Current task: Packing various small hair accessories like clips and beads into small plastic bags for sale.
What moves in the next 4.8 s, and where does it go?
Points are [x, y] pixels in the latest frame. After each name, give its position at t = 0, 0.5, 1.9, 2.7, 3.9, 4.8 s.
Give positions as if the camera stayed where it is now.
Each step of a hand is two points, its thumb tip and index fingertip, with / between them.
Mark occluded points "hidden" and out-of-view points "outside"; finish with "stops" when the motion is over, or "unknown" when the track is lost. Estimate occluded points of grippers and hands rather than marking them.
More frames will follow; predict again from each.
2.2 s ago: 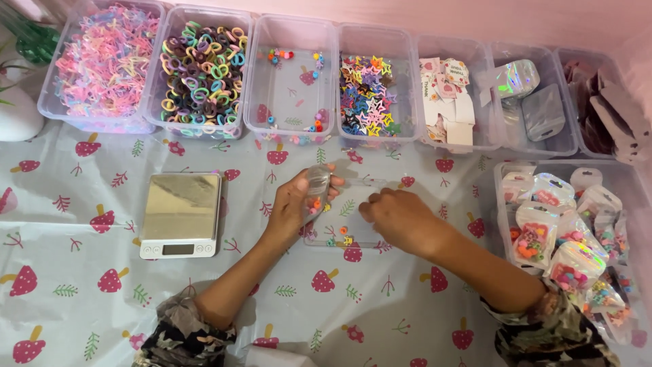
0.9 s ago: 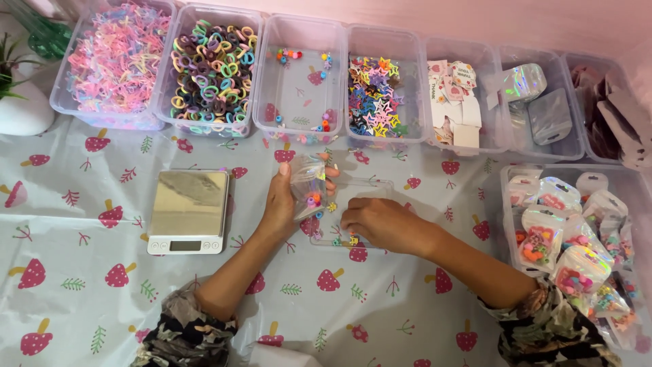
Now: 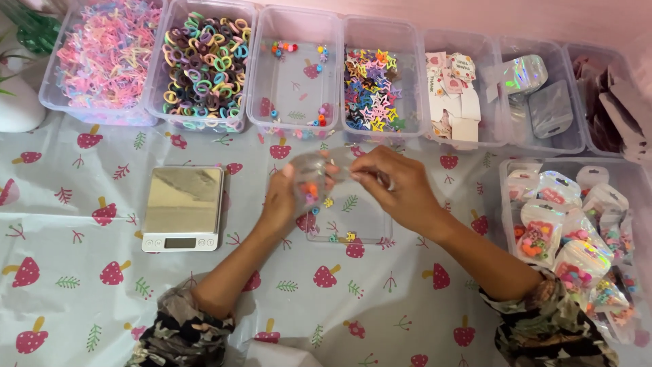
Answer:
small clear zip bag of hair accessories: [309, 183] [296, 177] [321, 194] [327, 189] [339, 193] [372, 175]
yellow and teal star hair clips: [344, 238] [344, 238] [344, 238] [355, 189] [344, 185] [380, 168]
yellow star hair clip: [328, 203] hidden [346, 225] hidden hidden hidden
left hand: [288, 163]/[325, 155] [270, 155]/[310, 146] [308, 174]/[340, 163] [317, 183]/[342, 167] [327, 183]/[354, 169] [367, 154]/[391, 164]
right hand: [355, 174]/[348, 169] [322, 211]/[315, 210] [360, 219]/[347, 214] [363, 196]/[346, 185] [368, 173]/[359, 164] [435, 95]/[444, 81]

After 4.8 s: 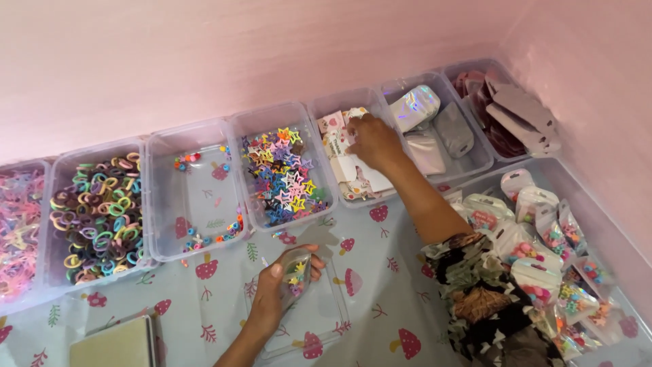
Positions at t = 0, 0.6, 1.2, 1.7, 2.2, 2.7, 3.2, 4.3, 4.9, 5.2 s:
small clear zip bag of hair accessories: [295, 277] [299, 273] [282, 281] [269, 323] [270, 318] [268, 323] [265, 324] [258, 328] [266, 285] [267, 284]
small printed paper card: hidden [353, 127] [277, 205] [264, 298] [264, 306] [261, 315] [262, 313] [260, 318] [274, 274] [275, 271]
yellow and teal star hair clips: [297, 271] [302, 268] [280, 284] [263, 329] [264, 330] [261, 333] [257, 335] [250, 344] [259, 298] [260, 296]
left hand: [278, 264]/[316, 251] [282, 258]/[324, 249] [250, 259]/[304, 241] [241, 301]/[296, 277] [246, 306]/[292, 274] [246, 301]/[296, 290] [244, 298]/[291, 310] [238, 300]/[292, 293] [283, 304]/[272, 270] [279, 295]/[260, 274]
right hand: [349, 151]/[352, 136] [345, 132]/[353, 122] [301, 201]/[276, 205] [275, 291]/[261, 278] [280, 291]/[270, 290] [274, 294]/[262, 295] [273, 298]/[263, 303] [272, 304]/[256, 310] [285, 272]/[277, 267] [291, 268]/[279, 265]

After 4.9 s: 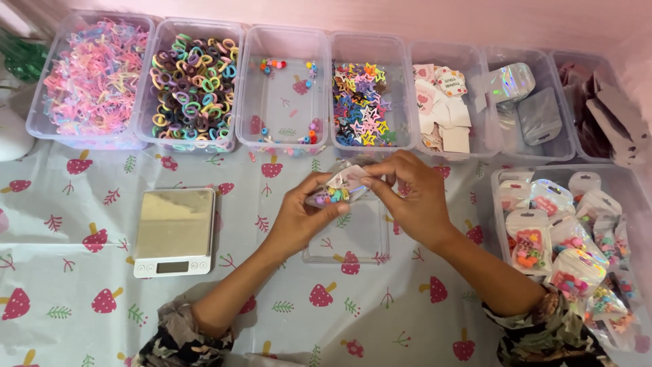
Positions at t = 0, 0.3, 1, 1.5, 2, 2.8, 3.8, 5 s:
small clear zip bag of hair accessories: [341, 188] [341, 187] [353, 197] [357, 205] [354, 199] [334, 212] [340, 213] [344, 181]
small printed paper card: [351, 179] [351, 178] [353, 188] [357, 192] [355, 190] [335, 202] hidden [355, 177]
yellow and teal star hair clips: [338, 193] [338, 192] [352, 202] [356, 212] [353, 207] [334, 218] [340, 219] [339, 182]
left hand: [349, 210]/[345, 179] [343, 204]/[327, 183] [349, 208]/[338, 173] [352, 219]/[343, 187] [342, 206]/[334, 178] [324, 185]/[333, 177] [327, 188]/[345, 193] [332, 193]/[332, 177]
right hand: [366, 179]/[363, 171] [376, 176]/[369, 167] [371, 177]/[362, 180] [368, 181]/[362, 172] [374, 178]/[362, 177] [345, 198]/[341, 184] [360, 197]/[360, 190] [374, 174]/[378, 172]

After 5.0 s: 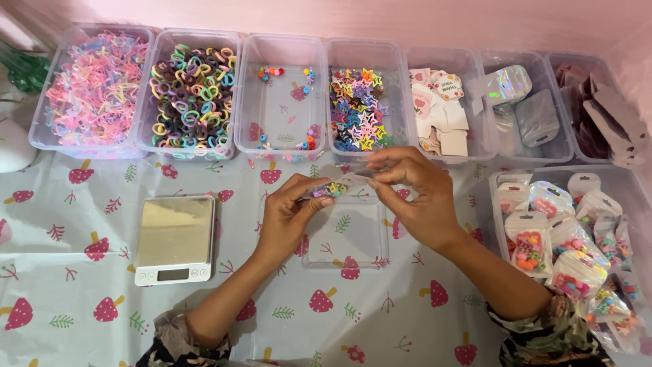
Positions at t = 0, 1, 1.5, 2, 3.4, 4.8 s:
small clear zip bag of hair accessories: [341, 188] [335, 191] [332, 193] [335, 198] [345, 191] [331, 219]
small printed paper card: [352, 183] hidden hidden [342, 196] [347, 182] [333, 210]
yellow and teal star hair clips: [336, 189] [329, 189] [326, 194] hidden [342, 199] [328, 226]
left hand: [330, 199]/[330, 183] [323, 196]/[320, 184] [328, 200]/[325, 191] [343, 218]/[326, 174] [339, 208]/[336, 196] [321, 196]/[334, 192]
right hand: [371, 180]/[375, 178] [366, 195]/[368, 198] [366, 197]/[366, 202] [358, 194]/[361, 205] [366, 183]/[364, 172] [350, 207]/[341, 196]

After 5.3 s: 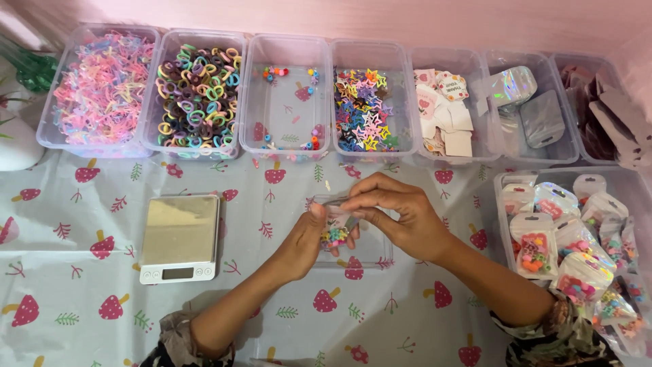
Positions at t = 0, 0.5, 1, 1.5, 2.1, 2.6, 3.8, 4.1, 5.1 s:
small clear zip bag of hair accessories: [335, 226] [340, 224] [338, 219] [338, 199] [340, 196] [345, 202] [331, 220] [331, 225] [341, 222]
small printed paper card: [336, 218] [344, 219] [348, 204] [351, 188] [350, 191] [349, 197] [335, 210] [336, 211] [340, 213]
yellow and teal star hair clips: [333, 234] [334, 224] [335, 214] [336, 203] [337, 200] [340, 213] [330, 228] [330, 234] [341, 229]
left hand: [317, 196]/[361, 233] [328, 207]/[342, 244] [323, 222]/[353, 211] [352, 226]/[342, 185] [337, 211]/[332, 191] [334, 199]/[353, 183] [322, 196]/[344, 191] [327, 200]/[346, 197] [342, 211]/[339, 195]
right hand: [356, 211]/[343, 205] [357, 212]/[347, 206] [350, 222]/[352, 223] [377, 186]/[377, 184] [374, 194]/[376, 191] [363, 191]/[355, 196] [347, 214]/[344, 201] [345, 218]/[336, 208] [352, 212]/[345, 201]

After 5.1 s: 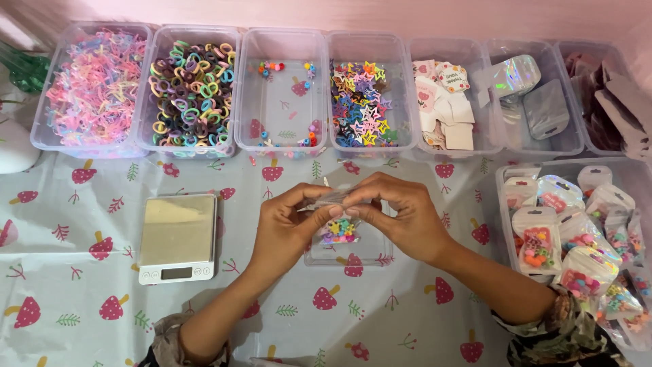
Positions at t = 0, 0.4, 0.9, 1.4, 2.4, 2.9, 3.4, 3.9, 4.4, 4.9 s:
small clear zip bag of hair accessories: [338, 220] [347, 225] [347, 225] [396, 181] hidden hidden hidden hidden [578, 225] [578, 225]
empty holographic zip bag: [546, 110] [546, 110] [546, 110] [546, 110] hidden hidden [498, 136] [502, 77] [338, 141] [339, 143]
yellow and teal star hair clips: [338, 227] [347, 232] [348, 234] [383, 180] hidden hidden hidden hidden hidden hidden
left hand: [340, 209]/[337, 193] [343, 213]/[340, 202] [342, 215]/[341, 203] [295, 174]/[296, 159] [304, 181]/[303, 172] [307, 189]/[308, 182] [304, 185]/[307, 182] [310, 170]/[313, 160] [330, 152]/[325, 131] [330, 156]/[337, 139]
right hand: [349, 210]/[342, 199] [349, 212]/[357, 184] [349, 215]/[349, 187] [389, 160]/[390, 145] [517, 122]/[512, 119] [488, 117]/[502, 100] [479, 135]/[496, 106] [501, 48]/[520, 40] [331, 170]/[343, 123] [347, 149]/[352, 115]

